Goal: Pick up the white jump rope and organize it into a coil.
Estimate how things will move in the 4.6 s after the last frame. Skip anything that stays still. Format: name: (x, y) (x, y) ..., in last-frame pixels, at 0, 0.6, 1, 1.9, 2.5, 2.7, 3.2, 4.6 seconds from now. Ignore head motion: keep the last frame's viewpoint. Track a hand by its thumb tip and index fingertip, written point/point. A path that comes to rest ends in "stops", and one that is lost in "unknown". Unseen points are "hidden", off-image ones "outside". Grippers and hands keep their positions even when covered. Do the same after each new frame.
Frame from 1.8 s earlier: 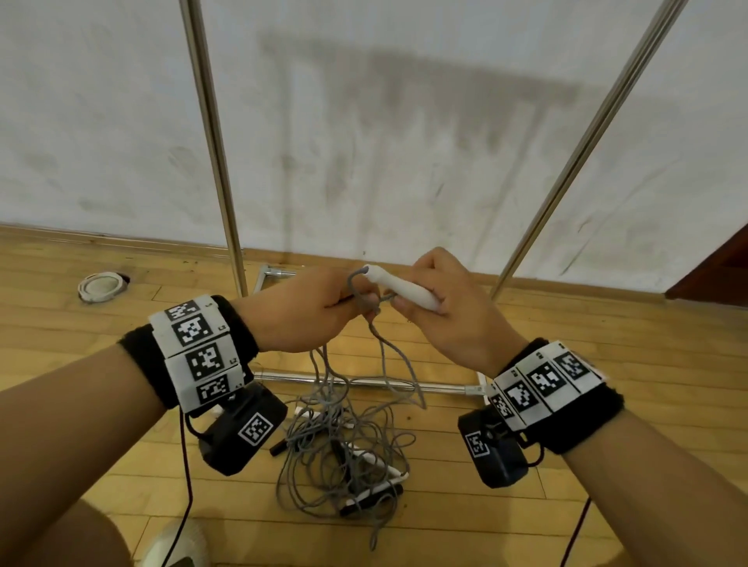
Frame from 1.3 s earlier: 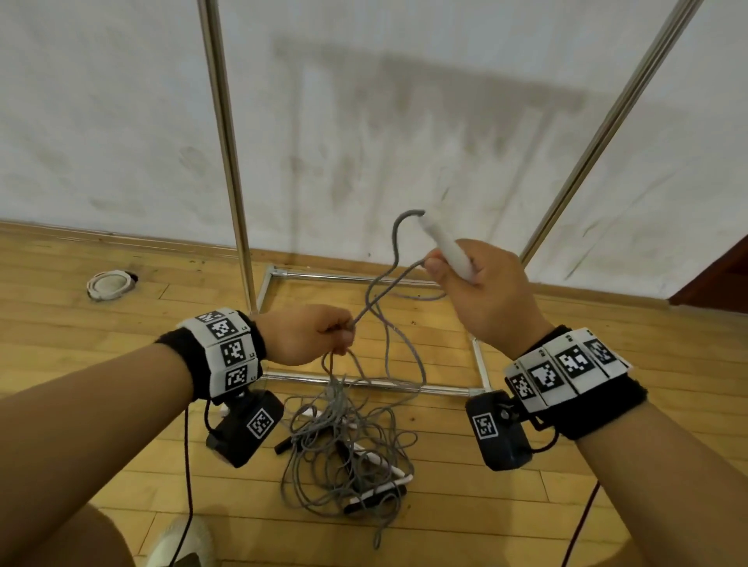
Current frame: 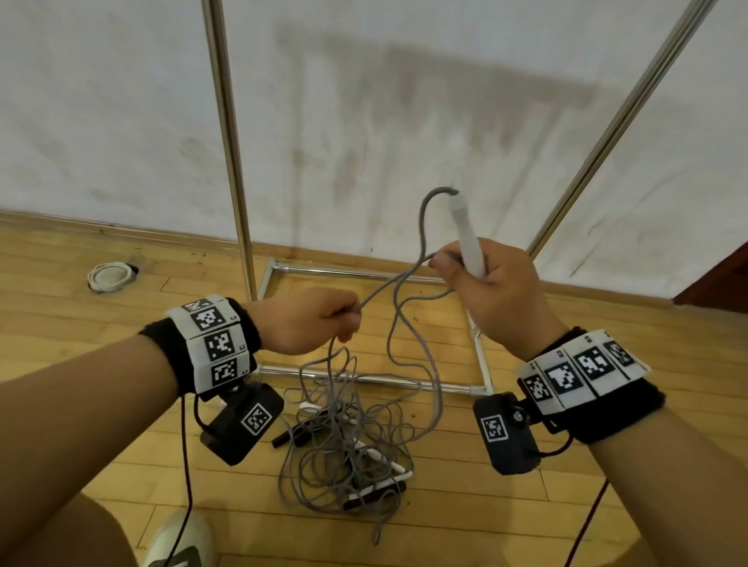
white-handled jump rope with gray cord: (467, 240) (476, 250) (538, 222) (440, 269) (466, 269) (416, 295) (458, 267) (473, 253)
left hand: (357, 316)/(354, 332) (394, 315)/(405, 304) (365, 319)/(355, 340) (377, 294)/(369, 305) (339, 300)/(339, 316) (374, 306)/(374, 324) (343, 312)/(336, 324) (330, 317)/(335, 322)
right hand: (436, 254)/(436, 270) (443, 264)/(438, 273) (506, 229)/(496, 242) (416, 281)/(425, 298) (449, 280)/(440, 272) (405, 307)/(398, 288) (442, 277)/(451, 292) (456, 264)/(456, 273)

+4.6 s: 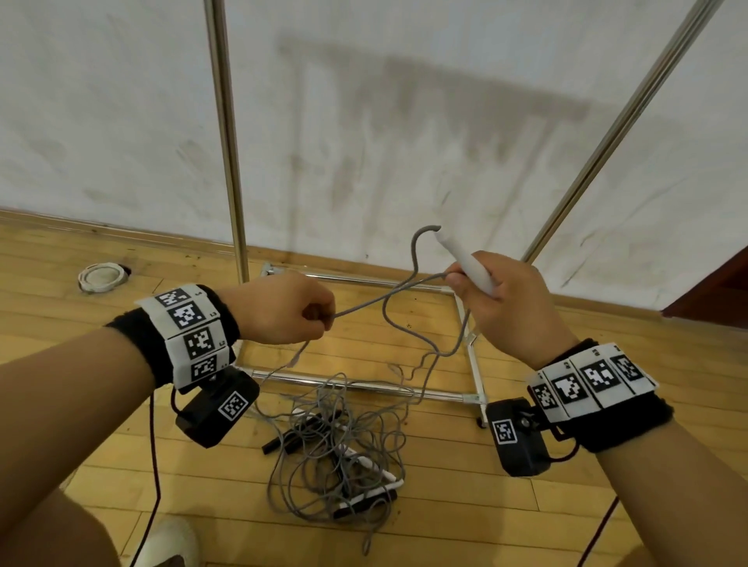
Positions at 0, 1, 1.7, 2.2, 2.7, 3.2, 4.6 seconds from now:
white-handled jump rope with gray cord: (467, 263) (418, 282) (479, 256) (418, 281) (496, 233) (406, 294) (450, 231)
left hand: (324, 324)/(329, 329) (353, 306)/(364, 299) (338, 298)/(335, 317) (378, 302)/(364, 318) (340, 320)/(335, 343) (384, 298)/(376, 324) (358, 316)/(354, 334)
right hand: (450, 274)/(450, 283) (409, 293)/(412, 298) (465, 276)/(460, 271) (401, 299)/(404, 315) (470, 248)/(467, 257) (394, 307)/(391, 312) (430, 245)/(426, 264)

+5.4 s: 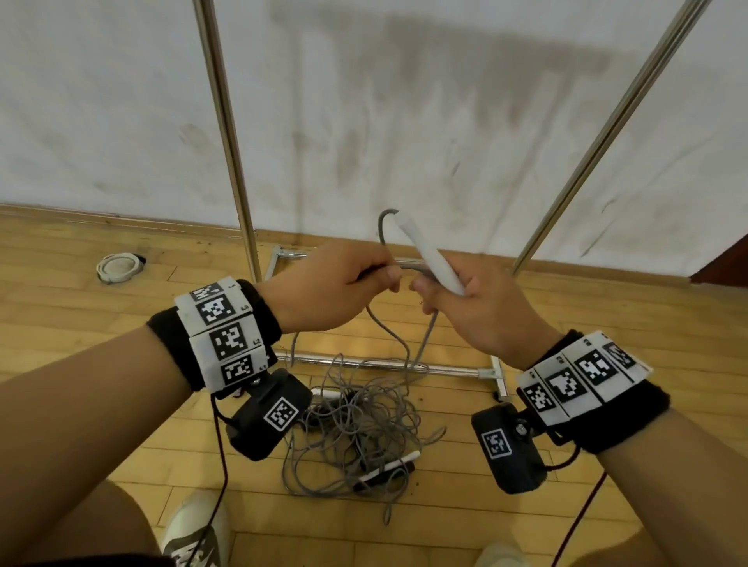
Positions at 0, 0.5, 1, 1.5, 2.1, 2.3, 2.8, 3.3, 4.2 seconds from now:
white-handled jump rope with gray cord: (431, 255) (495, 219) (403, 278) (499, 208) (411, 281) (394, 306) (389, 318) (421, 237) (362, 187)
left hand: (397, 266)/(394, 288) (350, 316)/(344, 340) (382, 289)/(374, 312) (350, 338)/(343, 337) (383, 260)/(378, 274) (399, 265)/(399, 262) (406, 277)/(409, 273) (403, 289)/(403, 299) (337, 224)/(341, 242)
right hand: (415, 277)/(418, 289) (477, 236)/(471, 240) (394, 298)/(400, 314) (474, 227)/(471, 244) (409, 286)/(404, 277) (389, 300)/(392, 286) (380, 316)/(374, 303) (412, 240)/(411, 234) (462, 236)/(461, 245)

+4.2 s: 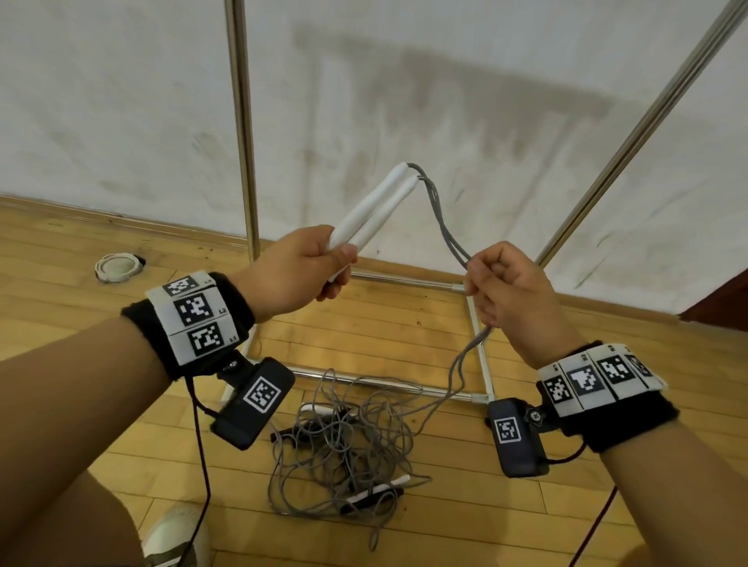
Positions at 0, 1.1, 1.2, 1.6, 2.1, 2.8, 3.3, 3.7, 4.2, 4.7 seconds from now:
white-handled jump rope with gray cord: (378, 210) (426, 241) (425, 244) (418, 242) (428, 307) (381, 354) (401, 287) (420, 297) (418, 397) (395, 384)
left hand: (351, 244)/(353, 262) (409, 271)/(397, 300) (408, 271)/(395, 302) (400, 278)/(385, 300) (403, 332)/(392, 349) (372, 366)/(353, 372) (387, 307)/(377, 325) (396, 324)/(378, 342) (388, 410)/(362, 417) (374, 391)/(348, 400)
right hand: (470, 264)/(470, 273) (399, 294)/(401, 315) (399, 301)/(396, 317) (400, 329)/(399, 341) (413, 342)/(417, 363) (376, 322)/(395, 355) (399, 334)/(384, 331) (401, 351)/(393, 363) (408, 391)/(405, 391) (385, 341)/(400, 379)

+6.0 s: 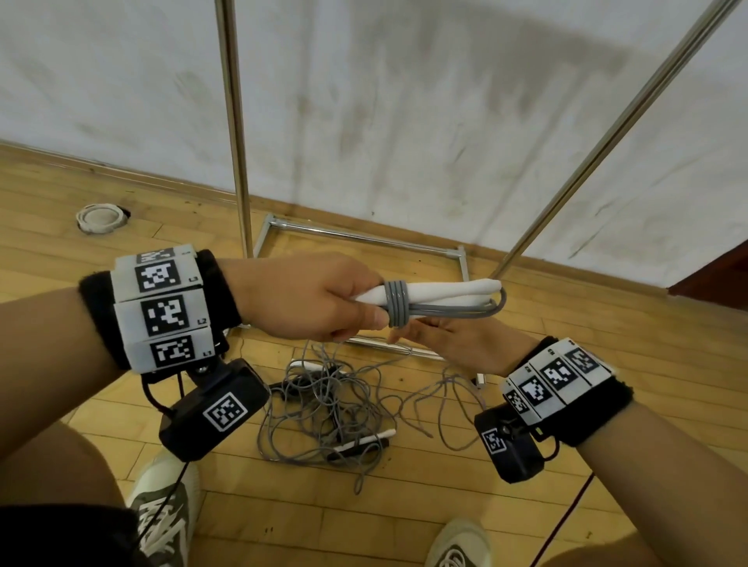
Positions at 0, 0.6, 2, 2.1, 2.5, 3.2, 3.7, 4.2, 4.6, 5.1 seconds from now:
white-handled jump rope with gray cord: (415, 299) (398, 355) (407, 286) (414, 303) (400, 367) (393, 273) (400, 272) (406, 319) (396, 361) (379, 310)
left hand: (392, 314)/(369, 327) (374, 363)/(345, 363) (385, 303)/(361, 312) (390, 317)/(362, 324) (377, 374)/(346, 375) (375, 286)/(353, 294) (379, 288)/(362, 301) (377, 329)/(348, 340) (371, 366)/(343, 371) (361, 320)/(335, 328)
right hand: (396, 327)/(383, 333) (397, 308)/(406, 322) (407, 328)/(392, 337) (405, 334)/(401, 343) (395, 336)/(421, 348) (414, 300)/(396, 297) (411, 309)/(397, 312) (416, 317)/(394, 294) (408, 327)/(418, 343) (420, 295)/(424, 312)

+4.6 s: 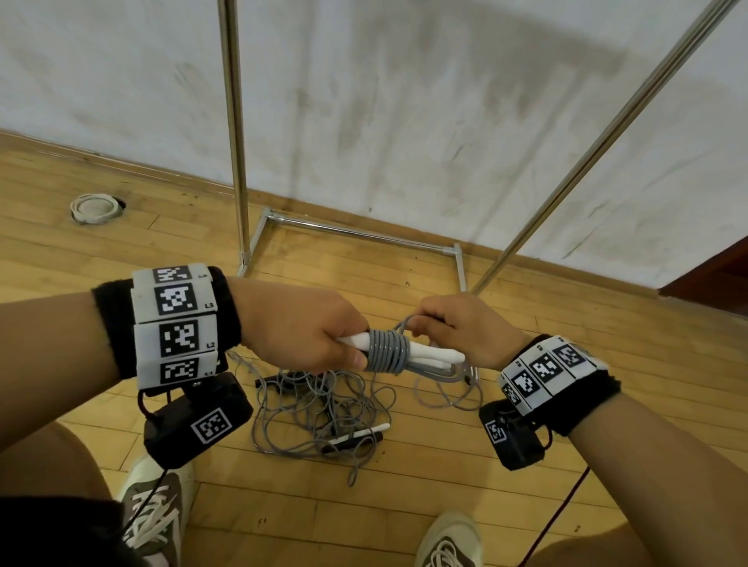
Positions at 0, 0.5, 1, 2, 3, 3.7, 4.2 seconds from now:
white-handled jump rope with gray cord: (393, 352) (376, 301) (390, 267) (398, 268) (381, 304) (403, 270) (401, 308)
left hand: (368, 355)/(340, 360) (359, 311)/(333, 318) (368, 280)/(344, 284) (370, 282)/(349, 291) (361, 314)/(338, 318) (374, 285)/(354, 295) (369, 318)/(346, 323)
right hand: (404, 319)/(414, 335) (417, 287)/(421, 303) (408, 298)/(396, 300) (405, 304)/(390, 324) (428, 283)/(429, 310) (419, 293)/(406, 300) (423, 324)/(415, 324)

